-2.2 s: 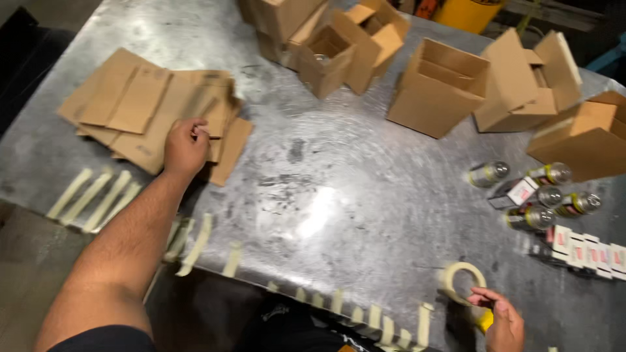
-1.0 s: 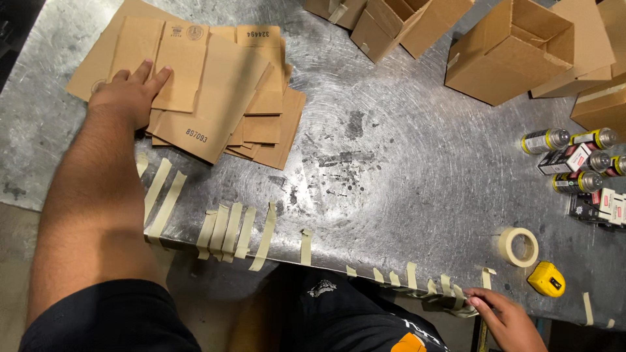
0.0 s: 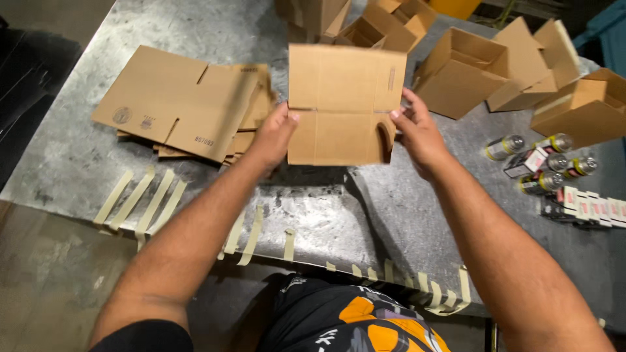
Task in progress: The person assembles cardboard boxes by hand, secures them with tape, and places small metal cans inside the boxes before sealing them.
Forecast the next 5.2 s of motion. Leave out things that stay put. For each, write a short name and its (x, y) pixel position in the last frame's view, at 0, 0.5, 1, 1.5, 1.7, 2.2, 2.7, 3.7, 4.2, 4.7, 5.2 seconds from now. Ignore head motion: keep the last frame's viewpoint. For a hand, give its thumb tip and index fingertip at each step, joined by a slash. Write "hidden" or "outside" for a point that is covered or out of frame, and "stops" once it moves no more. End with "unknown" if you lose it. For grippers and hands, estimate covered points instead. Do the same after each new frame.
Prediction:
small narrow cardboard box: (344, 106) (397, 134) (429, 167) (418, 177) (421, 176) (406, 178) (417, 214) (427, 218) (433, 197) (430, 194) (425, 194)
left hand: (298, 115)/(306, 101) (359, 144)/(335, 118) (378, 115)/(384, 135) (371, 153)/(375, 158) (380, 154)/(381, 160) (361, 163)/(360, 163) (386, 175)/(381, 187) (401, 195)/(396, 172) (415, 208)/(412, 192) (415, 209)/(407, 194) (408, 198)/(409, 150)
right hand: (393, 112)/(402, 89) (406, 151)/(457, 118) (456, 160)/(445, 168) (447, 181)/(439, 185) (468, 161)/(447, 160) (479, 173)/(469, 164) (454, 196)/(449, 175) (423, 226)/(440, 211) (431, 197)/(440, 201) (415, 224)/(421, 196) (422, 206)/(436, 188)

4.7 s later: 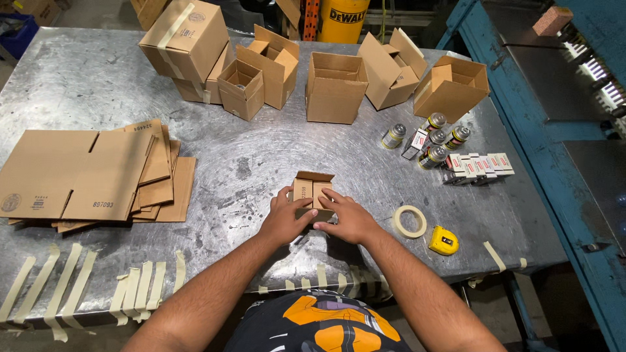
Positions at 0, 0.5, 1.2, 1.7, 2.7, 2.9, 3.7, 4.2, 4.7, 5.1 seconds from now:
small narrow cardboard box: (313, 196) (314, 198) (306, 198) (303, 168) (337, 161) (340, 159) hidden hidden hidden hidden
strip of masking tape: (17, 288) (17, 288) (17, 288) (17, 288) (17, 288) (17, 288) (12, 298) outside outside outside
left hand: (315, 212)/(311, 201) (309, 205)/(297, 162) (301, 202)/(298, 190) (271, 215)/(267, 182) outside (2, 332)/outside (16, 341)/(18, 330) outside outside outside
right hand: (316, 226)/(320, 199) (327, 208)/(335, 189) (310, 217)/(311, 186) (309, 188)/(318, 159) (341, 170)/(344, 166) (336, 153)/(336, 156) (63, 305)/(64, 281) outside outside outside

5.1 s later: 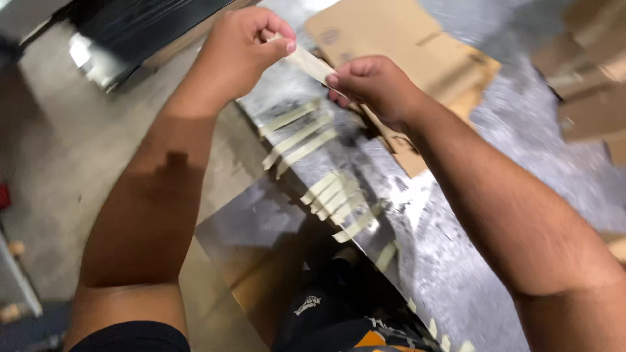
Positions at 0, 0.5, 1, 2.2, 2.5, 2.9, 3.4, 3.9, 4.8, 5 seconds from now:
strip of masking tape: (308, 63) (569, 206) outside outside outside (614, 280) (623, 280) (623, 274) (598, 269) (625, 279)
left hand: (293, 45)/(290, 46) (513, 161)/(530, 147) outside (588, 298)/outside (576, 300)/outside (577, 306)/(624, 279) (582, 308)/outside (622, 282)/(598, 250) (538, 246)/(529, 237) (597, 257)/(614, 238)
right hand: (327, 80)/(331, 93) (599, 248)/(582, 236) outside outside outside/(623, 299) (618, 286)/(612, 293) (619, 283)/(617, 296) (619, 279)/(615, 291) (623, 281)/(624, 299) outside/(625, 299)

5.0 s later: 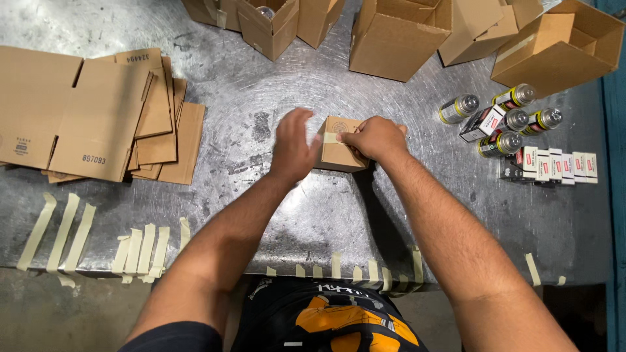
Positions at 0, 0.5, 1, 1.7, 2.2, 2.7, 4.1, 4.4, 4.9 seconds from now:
small narrow cardboard box: (342, 144) (354, 142) (355, 142) (352, 143) (350, 142) (351, 143) (329, 147) stops
strip of masking tape: (332, 138) (353, 139) (359, 139) (342, 140) (348, 139) (348, 138) hidden hidden hidden
small metal can with yellow label: (458, 109) (458, 109) (458, 109) (458, 109) (458, 109) (458, 109) (458, 109) (454, 111) (423, 100)
left hand: (316, 135)/(312, 114) (359, 172)/(355, 113) (359, 171)/(369, 130) (356, 171)/(366, 132) (358, 170)/(368, 131) (357, 173)/(368, 132) (318, 177)/(318, 165) (312, 180)/(315, 168) (312, 175)/(314, 169)
right hand: (342, 136)/(354, 145) (359, 145)/(368, 146) (382, 140)/(383, 142) (363, 147)/(368, 152) (386, 141)/(362, 142) (389, 127)/(355, 129) (392, 145)/(415, 128) (452, 120)/(469, 94) (412, 117)/(435, 85)

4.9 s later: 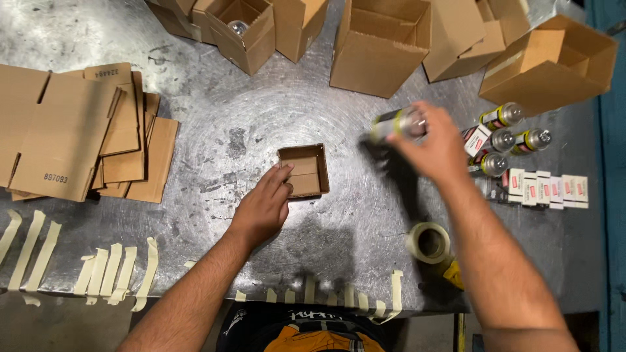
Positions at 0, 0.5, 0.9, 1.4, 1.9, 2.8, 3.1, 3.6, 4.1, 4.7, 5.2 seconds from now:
small narrow cardboard box: (302, 171) (301, 181) (299, 184) (307, 187) (306, 174) (309, 55) (308, 47) stops
small metal can with yellow label: (399, 124) (300, 179) (304, 181) (308, 182) (307, 174) (312, 59) (312, 51) (307, 46) stops
larger cardboard box printed 857093: (47, 134) (47, 134) (47, 134) (47, 134) (47, 134) (47, 134) (47, 134) (47, 134) (32, 126) (11, 125) (24, 68)
left hand: (285, 198)/(287, 192) (284, 201)/(282, 190) (283, 202)/(285, 191) (288, 214)/(261, 174) (317, 202)/(272, 173) (322, 87)/(275, 64) (324, 83)/(275, 57) (196, 156)/(190, 130) (42, 171)/(44, 175) (32, 160)/(41, 167) (60, 168)/(47, 153)
right hand: (388, 141)/(412, 108) (314, 197)/(305, 162) (319, 184)/(311, 172) (346, 174)/(357, 168) (337, 192)/(333, 182) (367, 232)/(347, 230) (357, 239)/(338, 235) (323, 231)/(314, 229) (298, 235)/(292, 234) (322, 234)/(314, 237) (329, 212)/(327, 215)

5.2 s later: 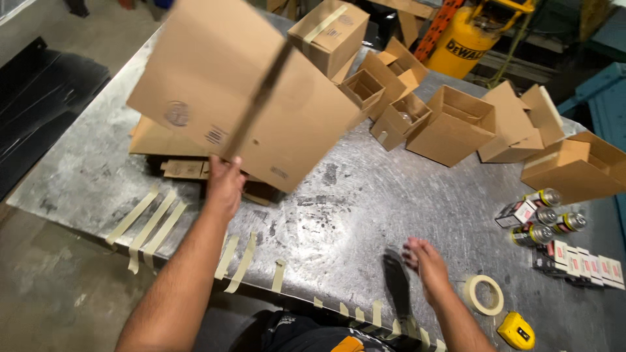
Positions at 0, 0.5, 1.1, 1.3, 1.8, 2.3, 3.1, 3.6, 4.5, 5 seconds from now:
larger cardboard box printed 857093: (243, 93) (388, 203) (401, 233) (400, 237) (405, 238) (404, 219) (398, 226) (407, 205) (382, 231) (407, 233)
left hand: (238, 158)/(225, 148) (342, 205)/(325, 182) (358, 192)/(365, 209) (369, 209)/(378, 212) (370, 211)/(375, 199) (367, 216)/(368, 209) (365, 220)/(362, 217) (345, 193)/(359, 204) (327, 207)/(342, 211) (362, 217)/(344, 213)
right hand: (411, 241)/(406, 245) (436, 222)/(451, 204) (488, 250)/(460, 233) (473, 243)/(461, 240) (467, 242)/(464, 228) (450, 244)/(452, 233) (447, 243)/(446, 237) (493, 232)/(455, 230) (410, 305)/(402, 286) (411, 295)/(417, 266)

